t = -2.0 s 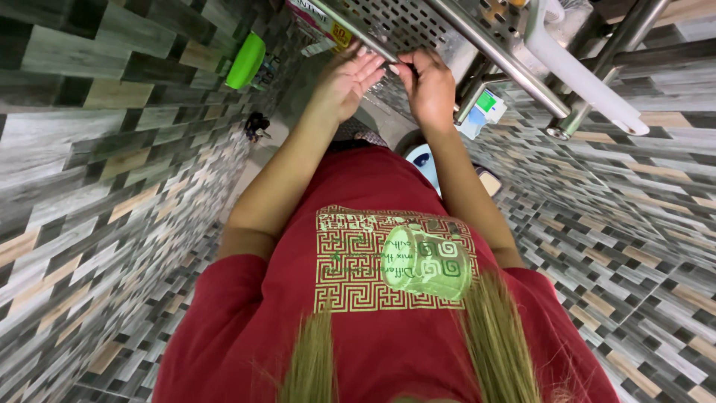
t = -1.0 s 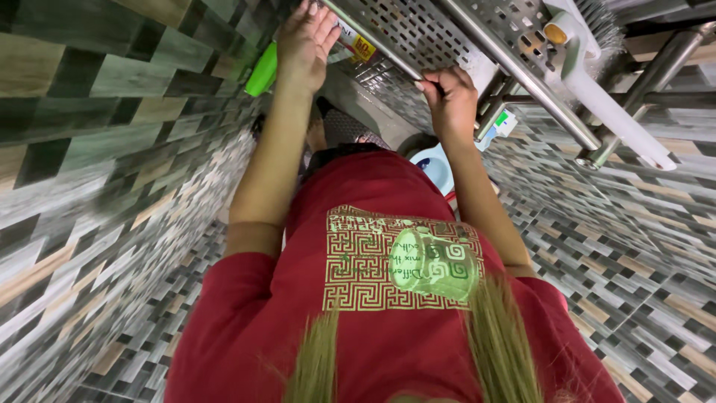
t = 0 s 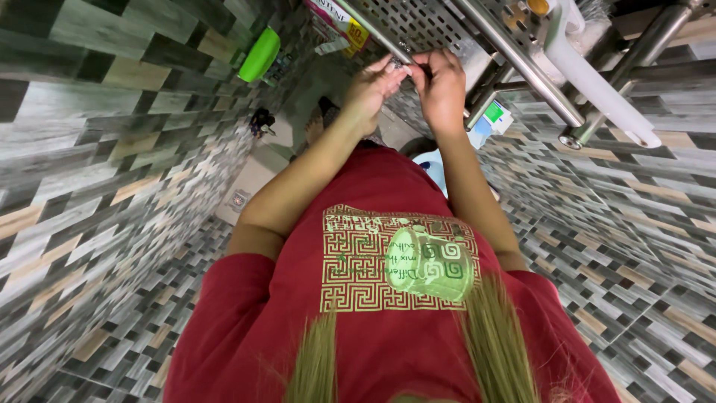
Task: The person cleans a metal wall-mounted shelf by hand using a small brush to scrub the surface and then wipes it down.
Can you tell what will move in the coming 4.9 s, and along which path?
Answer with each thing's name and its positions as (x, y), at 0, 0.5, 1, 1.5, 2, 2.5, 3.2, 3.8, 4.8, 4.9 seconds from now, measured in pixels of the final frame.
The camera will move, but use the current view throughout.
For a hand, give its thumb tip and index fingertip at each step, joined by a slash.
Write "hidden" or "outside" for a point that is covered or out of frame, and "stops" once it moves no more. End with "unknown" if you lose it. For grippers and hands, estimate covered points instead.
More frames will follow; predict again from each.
left hand: (396, 68)/(397, 54) (355, 43)/(359, 30) outside outside (338, 23)/(348, 17) (343, 26)/(356, 25) (365, 47)/(365, 35) (401, 94)/(400, 72) (416, 113)/(428, 86) (414, 111)/(425, 84)
right hand: (409, 67)/(419, 59) (408, 71)/(422, 57) (410, 73)/(426, 60) (408, 71)/(424, 59) (418, 52)/(424, 44) (441, 79)/(445, 70) (491, 65)/(491, 62) (485, 67)/(486, 72) (478, 71)/(482, 76) (482, 73)/(486, 77)

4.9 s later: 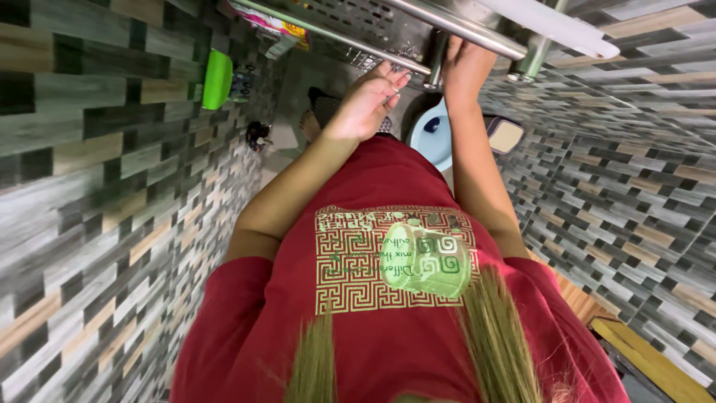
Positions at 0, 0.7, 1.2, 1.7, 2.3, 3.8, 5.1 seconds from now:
left hand: (391, 89)/(397, 57) (371, 75)/(372, 57) (338, 63)/(339, 32) (315, 57)/(311, 19) (361, 75)/(360, 42) (344, 70)/(348, 39) (238, 28)/outside
right hand: (455, 29)/(460, 33) (499, 46)/(502, 45) (506, 46)/(509, 51) (490, 40)/(490, 43) (464, 32)/(463, 35) (455, 37)/(461, 38) (480, 45)/(483, 44)

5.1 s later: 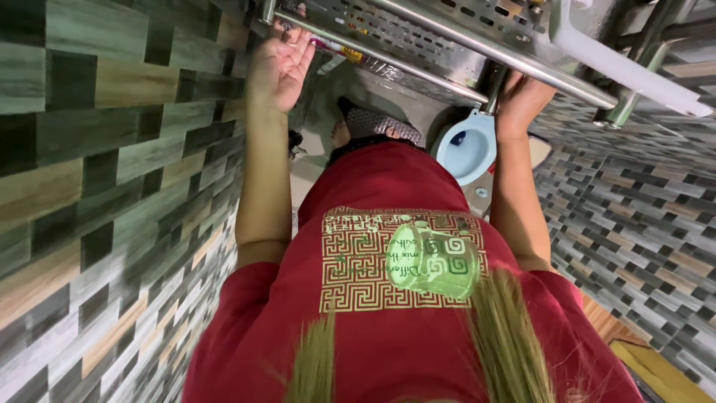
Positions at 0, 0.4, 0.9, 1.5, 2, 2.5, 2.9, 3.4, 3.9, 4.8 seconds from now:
left hand: (287, 48)/(287, 11) (283, 50)/(282, 9) (295, 56)/(289, 9) (323, 63)/(325, 30) (354, 78)/(359, 60) (373, 108)/(383, 84) (373, 98)/(382, 79) (343, 83)/(351, 51) (299, 54)/(307, 32) (274, 31)/(284, 27)
right hand: (520, 63)/(523, 62) (501, 72)/(523, 61) (380, 109)/(391, 54) (395, 98)/(383, 48) (391, 105)/(376, 40) (388, 81)/(375, 33) (375, 90)/(370, 35) (361, 119)/(384, 54) (367, 122)/(386, 55) (343, 42)/(335, 24)

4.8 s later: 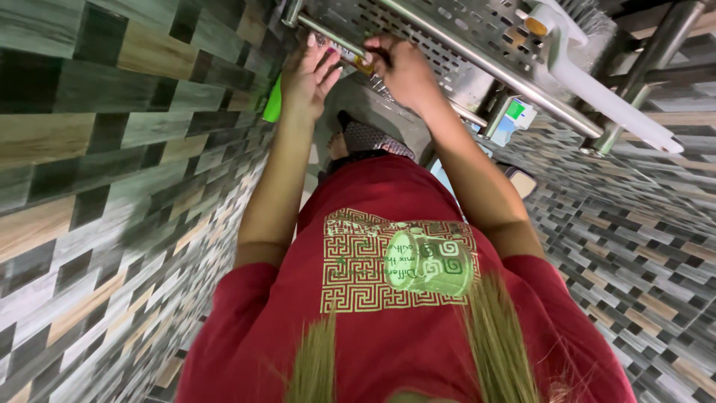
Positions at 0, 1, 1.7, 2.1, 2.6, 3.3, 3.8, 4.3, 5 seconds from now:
left hand: (310, 41)/(318, 39) (362, 44)/(357, 24) (382, 60)/(361, 16) (381, 80)/(387, 65) (434, 90)/(442, 81) (423, 65)/(423, 58) (422, 70)/(415, 67) (438, 58)/(438, 47) (469, 15)/outside
right hand: (377, 58)/(371, 42) (421, 22)/(425, 12) (417, 33)/(418, 26) (473, 88)/(472, 76) (456, 138)/(457, 127) (473, 120)/(476, 107) (482, 99)/(486, 89) (486, 85)/(496, 78) (510, 56)/(519, 29)

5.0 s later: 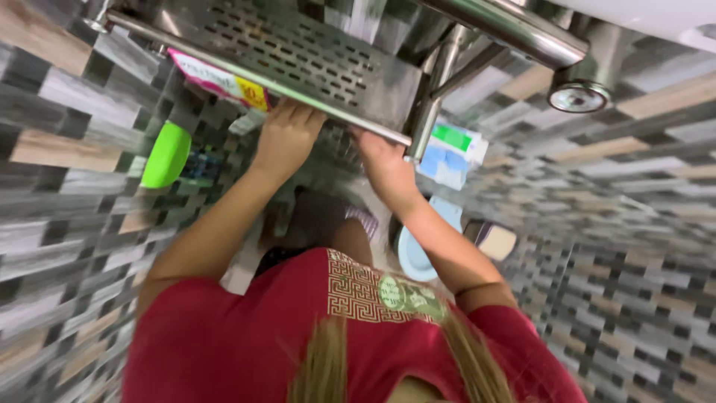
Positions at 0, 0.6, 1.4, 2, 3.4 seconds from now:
left hand: (318, 123)/(322, 107) (299, 32)/outside (283, 17)/outside (287, 17)/outside (308, 14)/outside
right hand: (357, 145)/(354, 128) (363, 48)/(362, 27) (317, 34)/(332, 17) (354, 49)/(361, 29) (380, 44)/(386, 38)

